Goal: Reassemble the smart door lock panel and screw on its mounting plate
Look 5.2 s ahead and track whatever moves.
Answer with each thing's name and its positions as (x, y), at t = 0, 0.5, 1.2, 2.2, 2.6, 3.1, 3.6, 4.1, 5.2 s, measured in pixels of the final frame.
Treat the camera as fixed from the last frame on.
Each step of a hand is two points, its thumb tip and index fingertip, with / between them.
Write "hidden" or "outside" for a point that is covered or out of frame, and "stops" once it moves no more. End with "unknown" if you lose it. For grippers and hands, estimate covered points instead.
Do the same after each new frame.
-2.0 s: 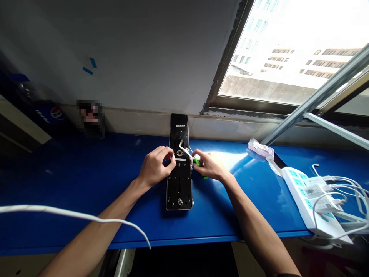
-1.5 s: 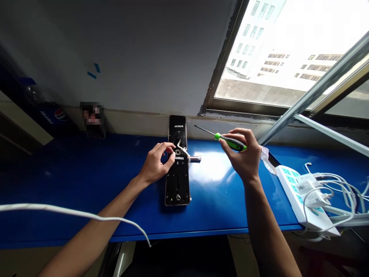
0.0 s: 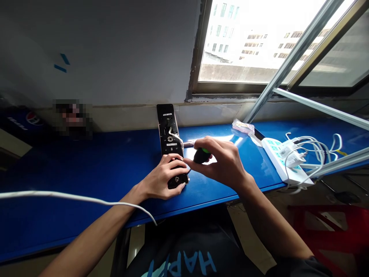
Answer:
green and black screwdriver: (201, 155) (202, 163) (201, 158) (204, 153) (205, 154) (202, 155) (200, 156) (201, 157) (235, 143)
left hand: (184, 184)/(191, 175) (187, 191)/(189, 172) (179, 171)/(185, 173) (177, 167)/(185, 164) (175, 166)/(187, 171) (176, 169)/(188, 174) (175, 171)/(189, 174) (174, 169)/(186, 173) (202, 156)/(203, 159)
right hand: (187, 159)/(193, 152) (190, 165)/(179, 161) (195, 161)/(184, 152) (202, 155)/(190, 144) (204, 157)/(193, 147) (200, 157)/(189, 148) (194, 158)/(185, 145) (196, 161)/(185, 149) (233, 142)/(228, 133)

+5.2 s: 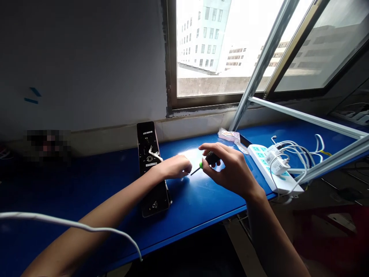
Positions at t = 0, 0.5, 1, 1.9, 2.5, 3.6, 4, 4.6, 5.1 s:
green and black screwdriver: (208, 162) (209, 163) (152, 188) (139, 191) (128, 205) (130, 201) (131, 199) stops
left hand: (185, 173)/(187, 177) (180, 175)/(185, 174) (131, 207)/(147, 201) (141, 218)/(145, 209) (144, 217)/(146, 203) (132, 205)/(141, 202) stops
right hand: (206, 161)/(199, 151) (206, 163)/(201, 151) (148, 190)/(140, 177) (124, 191)/(136, 186) (123, 209)/(104, 205) (131, 208)/(113, 202) (128, 206)/(119, 197) (131, 206)/(118, 197) (132, 204)/(116, 195)

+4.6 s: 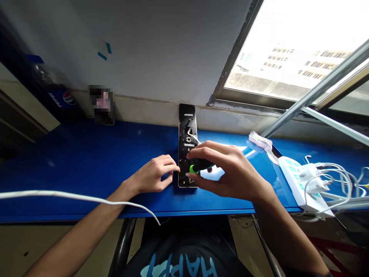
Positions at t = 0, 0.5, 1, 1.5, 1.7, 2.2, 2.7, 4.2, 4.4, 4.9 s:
green and black screwdriver: (198, 165) (199, 165) (202, 160) (225, 152) (245, 145) (263, 156) (260, 159) (201, 132) (199, 131) (196, 141)
left hand: (173, 173)/(180, 174) (173, 173)/(181, 174) (175, 179)/(184, 175) (185, 172)/(188, 172) (203, 161)/(205, 162) (216, 159)/(217, 163) (216, 162)/(217, 164) (181, 165)/(184, 157) stops
right hand: (195, 171)/(187, 160) (196, 170)/(186, 158) (206, 168)/(196, 154) (224, 156)/(221, 144) (243, 149)/(242, 139) (259, 159)/(257, 149) (258, 160)/(256, 151) (189, 126)/(201, 126) (186, 127)/(200, 126) (191, 144)/(183, 138)

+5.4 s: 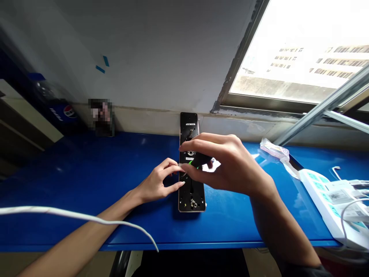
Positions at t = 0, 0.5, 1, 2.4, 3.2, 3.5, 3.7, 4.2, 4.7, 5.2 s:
green and black screwdriver: (197, 161) (192, 162) (190, 160) (194, 161) (199, 160) (198, 159) (196, 159) (196, 159) (203, 151) (220, 147)
left hand: (182, 183)/(185, 173) (182, 183)/(185, 172) (182, 183)/(185, 172) (182, 183)/(185, 173) (183, 182)/(184, 173) (184, 182)/(183, 171) (184, 183)/(184, 171) (184, 182)/(184, 171) (183, 182)/(185, 177) (183, 174)/(187, 172)
right hand: (192, 162)/(179, 151) (191, 163)/(169, 150) (186, 163)/(176, 155) (193, 164)/(181, 156) (193, 162)/(180, 156) (192, 161)/(181, 154) (191, 163)/(181, 154) (192, 163)/(179, 152) (205, 157)/(187, 141) (220, 152)/(205, 137)

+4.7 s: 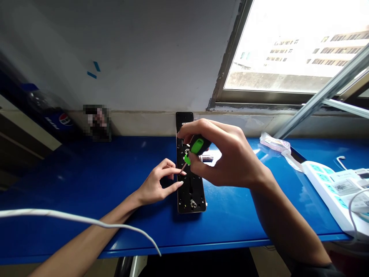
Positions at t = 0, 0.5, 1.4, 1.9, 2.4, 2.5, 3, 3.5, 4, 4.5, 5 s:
green and black screwdriver: (194, 149) (213, 144) (260, 147) (258, 146) (251, 141) (247, 137) (212, 131) (213, 136) (212, 134) (212, 135) (216, 134)
left hand: (182, 183)/(183, 177) (181, 174)/(184, 172) (221, 172)/(223, 178) (220, 170)/(220, 176) (218, 159)/(222, 160) (207, 155)/(214, 152) (186, 170)/(193, 159) stops
right hand: (198, 155)/(177, 140) (213, 149)/(196, 134) (256, 149)/(247, 140) (255, 150)/(245, 139) (248, 146)/(238, 135) (244, 142)/(235, 129) (208, 138)/(203, 123) (207, 141)/(199, 131) (208, 139)/(197, 126) (208, 139)/(194, 121) (211, 134)/(197, 124)

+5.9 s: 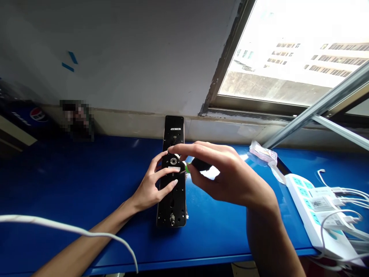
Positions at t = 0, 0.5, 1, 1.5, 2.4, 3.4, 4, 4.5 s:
green and black screwdriver: (196, 165) (193, 159) (196, 157) (195, 156) (195, 156) (195, 156) (195, 158) (197, 155)
right hand: (193, 167)/(170, 152) (188, 165)/(173, 141) (191, 160)/(179, 144) (189, 159)/(181, 146) (190, 163)/(181, 147) (187, 161)/(183, 148) (194, 163)/(181, 146) (190, 158)/(181, 145)

